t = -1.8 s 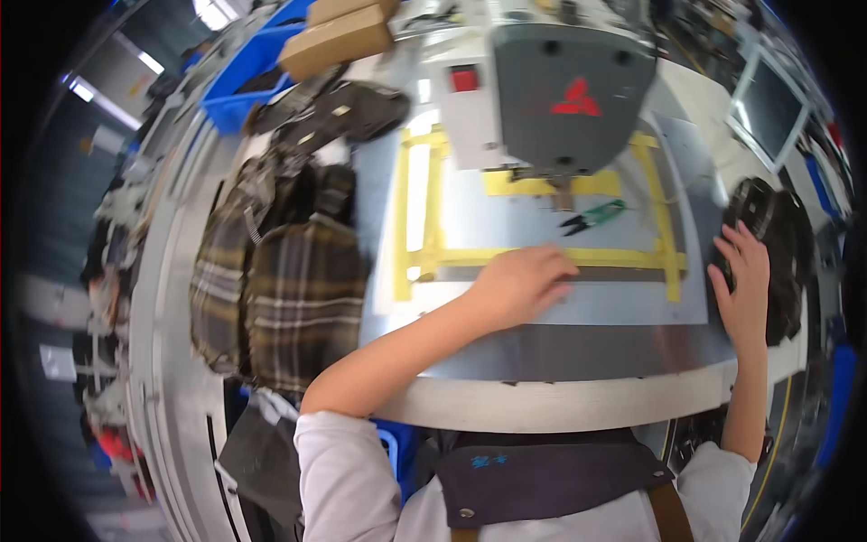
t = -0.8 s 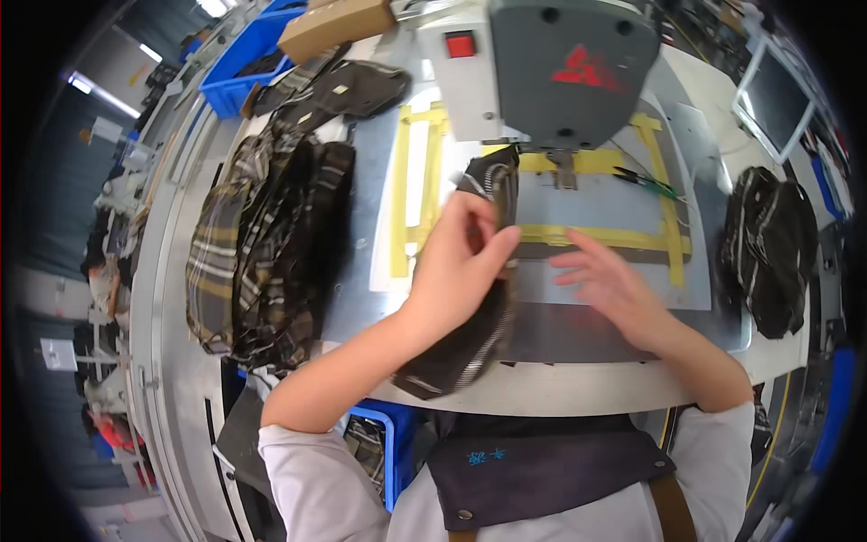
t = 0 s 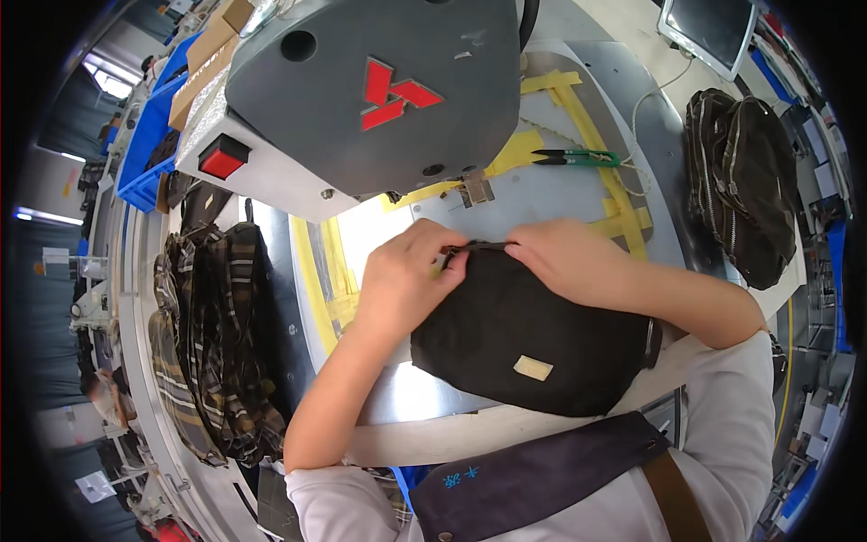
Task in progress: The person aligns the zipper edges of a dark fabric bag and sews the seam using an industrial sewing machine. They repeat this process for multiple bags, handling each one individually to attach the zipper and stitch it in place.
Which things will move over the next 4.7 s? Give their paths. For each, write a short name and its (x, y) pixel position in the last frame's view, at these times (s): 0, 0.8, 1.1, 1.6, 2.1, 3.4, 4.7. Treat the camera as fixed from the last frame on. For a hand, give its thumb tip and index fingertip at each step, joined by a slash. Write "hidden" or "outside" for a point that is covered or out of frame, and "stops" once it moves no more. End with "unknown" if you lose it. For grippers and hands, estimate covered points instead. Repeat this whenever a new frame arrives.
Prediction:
dark zippered fabric bag: (528, 332) (486, 339) (470, 345) (470, 345) (475, 342) stops
left hand: (465, 257)/(461, 247) (462, 243)/(451, 232) (461, 251)/(460, 239) stops
right hand: (512, 263)/(527, 259) (490, 239)/(491, 227) (489, 237)/(487, 230) (483, 251)/(482, 243) (487, 252)/(484, 248) (492, 252)/(487, 236) (486, 244)/(493, 238)

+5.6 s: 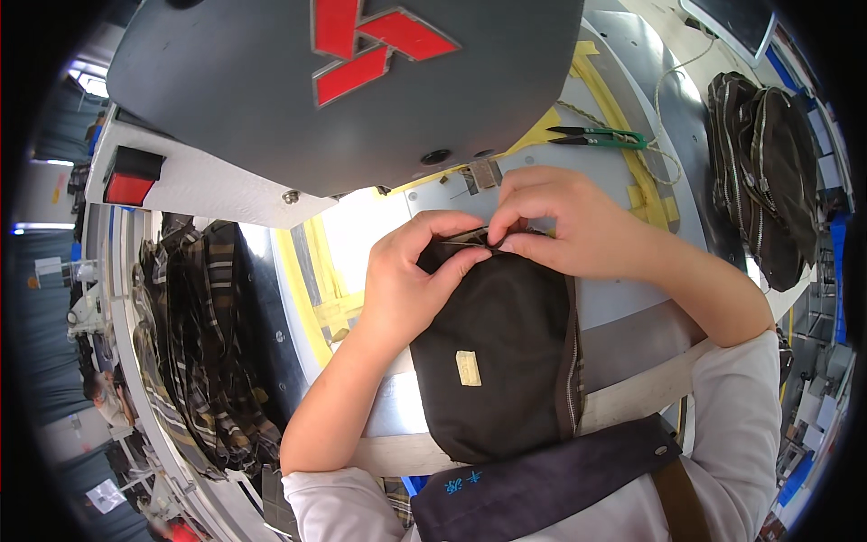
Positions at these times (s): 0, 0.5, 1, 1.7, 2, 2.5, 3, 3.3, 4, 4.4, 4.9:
left hand: (481, 253)/(471, 229) (478, 260)/(477, 249) (474, 256)/(466, 243) (477, 250)/(463, 248) (474, 252)/(464, 243) (467, 246)/(457, 235) (467, 246)/(458, 234) (456, 236)/(449, 228) (464, 239)/(457, 231) stops
right hand: (514, 247)/(504, 239) (497, 239)/(502, 238) (502, 246)/(503, 241) (493, 248)/(496, 243) (491, 237)/(497, 233) (493, 238)/(503, 238) (491, 239)/(499, 234) (490, 243)/(498, 236) (490, 237)/(494, 227) (494, 241)/(498, 231) (494, 248)/(496, 232)

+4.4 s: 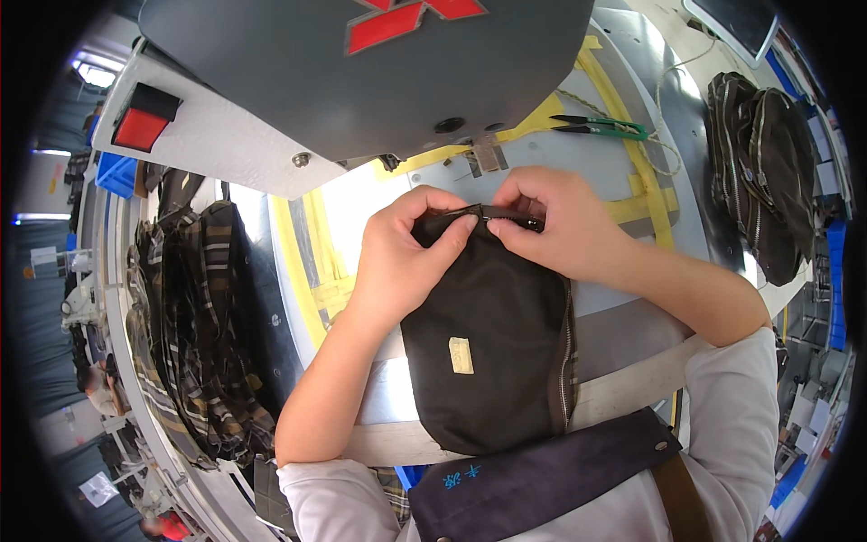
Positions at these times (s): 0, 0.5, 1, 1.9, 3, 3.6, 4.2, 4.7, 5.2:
dark zippered fabric bag: (488, 332) (491, 332) (493, 333) (491, 325) (501, 289) stops
left hand: (466, 223)/(460, 214) (470, 226)/(461, 215) (472, 229)/(464, 218) (463, 213)/(454, 204) (470, 160)/(454, 150) (467, 161)/(458, 146) (473, 155)/(460, 145) (472, 153)/(454, 142) (467, 192)/(456, 161)
right hand: (496, 224)/(500, 214) (497, 230)/(498, 215) (497, 220)/(503, 220) (500, 212)/(507, 198) (511, 152)/(512, 143) (517, 155)/(506, 155) (522, 170)/(504, 163) (514, 181)/(495, 166) (511, 186)/(494, 170)

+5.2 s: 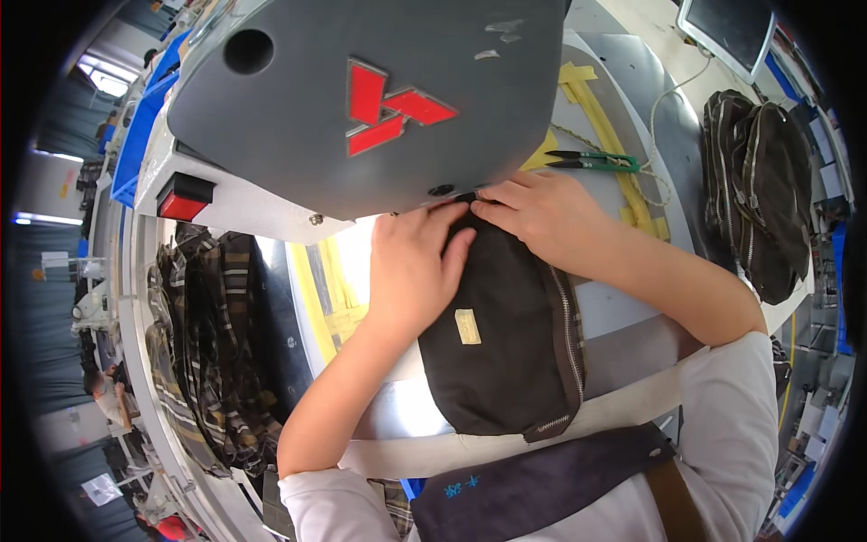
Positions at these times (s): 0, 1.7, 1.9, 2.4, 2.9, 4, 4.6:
left hand: (463, 231)/(452, 202) (472, 265)/(468, 220) (473, 264)/(468, 221) (469, 265)/(466, 221) (469, 267)/(468, 216) (468, 265)/(465, 212) (465, 264)/(461, 210)
right hand: (504, 224)/(488, 209) (508, 191)/(504, 179) (509, 191)/(503, 180) (509, 195)/(498, 195) (507, 205)/(495, 197) (516, 228)/(492, 202) (515, 226)/(491, 199)

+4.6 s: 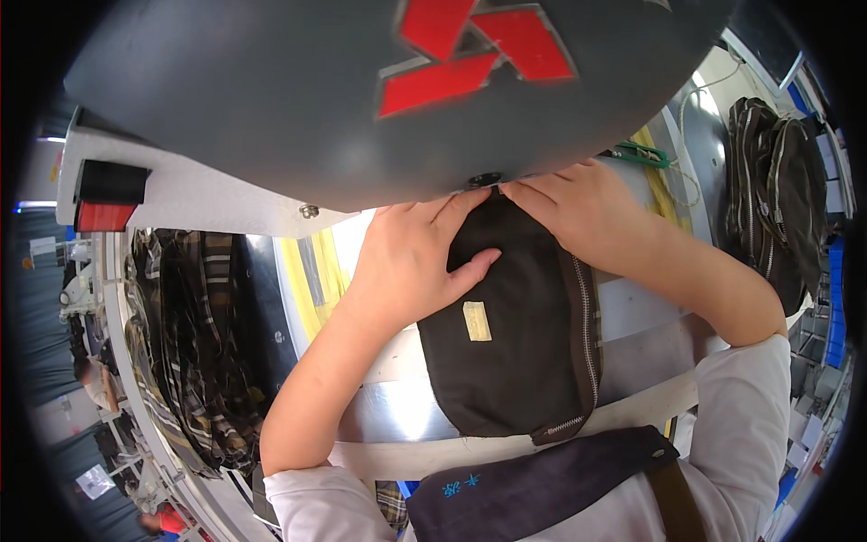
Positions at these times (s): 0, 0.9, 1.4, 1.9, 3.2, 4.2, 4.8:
dark zippered fabric bag: (509, 317) (511, 310) (514, 314) (517, 319) (512, 308) (479, 397) (473, 397)
green thread snips: (634, 154) (634, 154) (634, 154) (634, 154) (634, 154) (601, 153) (526, 250)
left hand: (480, 253)/(481, 193) (475, 235)/(470, 182) (482, 245)/(477, 190) (489, 252)/(483, 199) (480, 228)/(475, 184) (500, 316)/(496, 299) (492, 317)/(489, 302)
right hand: (539, 215)/(515, 183) (535, 198)/(513, 172) (540, 206)/(516, 179) (546, 217)/(521, 185) (542, 196)/(521, 172) (592, 182)/(587, 157) (530, 252)/(541, 231)

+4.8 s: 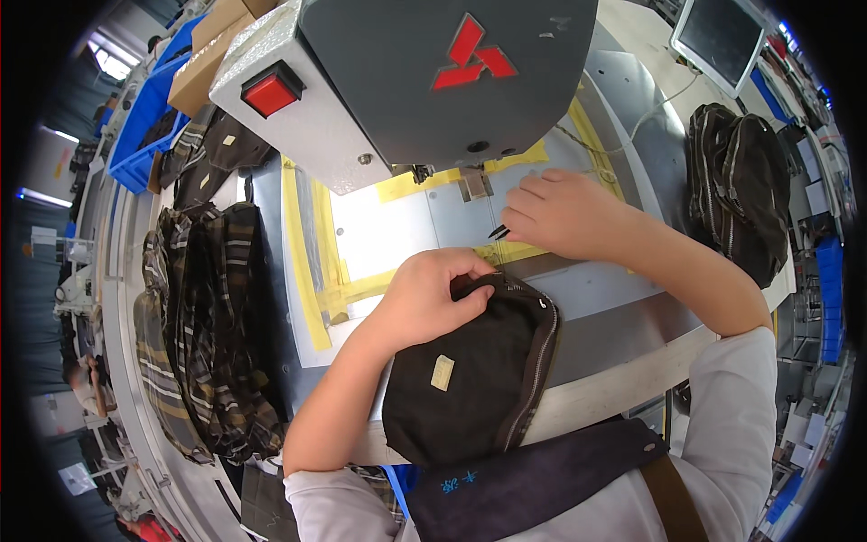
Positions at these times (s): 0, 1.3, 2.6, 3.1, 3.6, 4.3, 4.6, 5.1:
dark zippered fabric bag: (470, 369) (474, 369) (486, 360) (490, 366) (476, 313) (461, 337) (501, 307) (534, 335)
green thread snips: (512, 228) (565, 181) (565, 181) (565, 181) (565, 181) (585, 175) (595, 172) (595, 172)
left hand: (486, 293)/(483, 282) (488, 296)/(478, 281) (484, 283)/(477, 271) (485, 319)/(493, 313) (407, 242)/(403, 239) (439, 279)/(426, 236) (444, 261)/(437, 231) (487, 246)/(482, 231)
right hand: (517, 241)/(525, 221) (511, 285)/(512, 276) (517, 280)/(513, 268) (543, 306)/(537, 300) (504, 299)/(486, 250) (569, 191)/(564, 168) (524, 217)/(506, 207) (516, 229)/(507, 222)

